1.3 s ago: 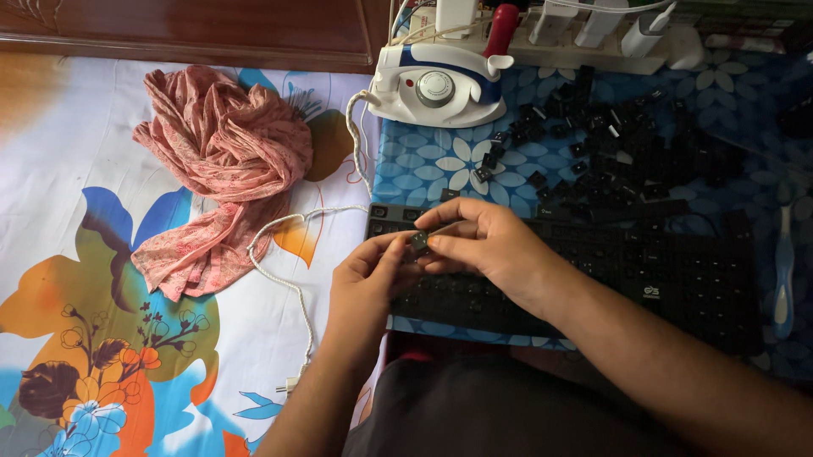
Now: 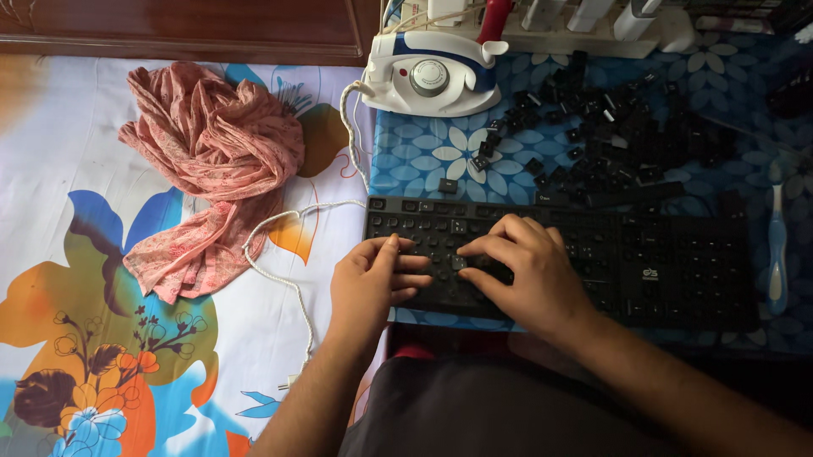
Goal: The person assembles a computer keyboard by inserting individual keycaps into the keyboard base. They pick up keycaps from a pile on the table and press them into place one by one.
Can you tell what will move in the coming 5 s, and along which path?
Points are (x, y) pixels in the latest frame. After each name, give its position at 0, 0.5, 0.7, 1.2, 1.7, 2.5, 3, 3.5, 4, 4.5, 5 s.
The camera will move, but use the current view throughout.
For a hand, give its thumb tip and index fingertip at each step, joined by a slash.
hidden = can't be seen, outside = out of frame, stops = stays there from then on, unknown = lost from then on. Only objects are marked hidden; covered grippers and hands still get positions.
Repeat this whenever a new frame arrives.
black keycap: (535, 166) (535, 166) (535, 166) (535, 166) (535, 166) (535, 166) (535, 166) (535, 166) (531, 164) (443, 239) (432, 250)
left hand: (391, 240)/(408, 246) (391, 240)/(408, 246) (391, 238)/(408, 246) (392, 240)/(410, 246) (390, 240)/(407, 247) (391, 242)/(408, 248) (439, 262)/(428, 260) (434, 252)/(425, 253) (430, 245)/(425, 248) (441, 247)/(437, 241) (426, 261)/(419, 231)
right hand: (465, 278)/(466, 256) (457, 274)/(458, 256) (457, 275)/(462, 258) (458, 271)/(464, 251) (463, 268)/(465, 251) (461, 272)/(465, 256) (457, 259)/(461, 254) (518, 182)/(518, 152) (524, 179)/(528, 159) (445, 253)/(451, 241) (444, 270)/(429, 240)

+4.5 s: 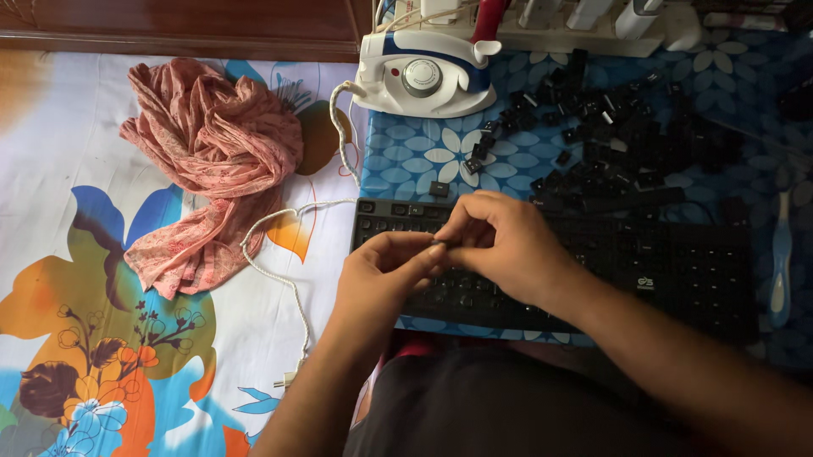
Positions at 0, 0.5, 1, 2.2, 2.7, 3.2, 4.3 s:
black keycap: (438, 242) (428, 253) (427, 257) (444, 253) (473, 246) (463, 256) (457, 260)
left hand: (437, 250)/(434, 242) (422, 264)/(416, 232) (425, 264)/(426, 251) (443, 252)/(447, 239) (406, 229)/(409, 226) (398, 244)/(399, 241) (409, 239)/(411, 240)
right hand: (442, 255)/(449, 243) (441, 273)/(425, 241) (442, 255)/(433, 246) (452, 254)/(445, 240) (471, 260)/(476, 238) (465, 267)/(466, 248) (532, 176)/(525, 150)

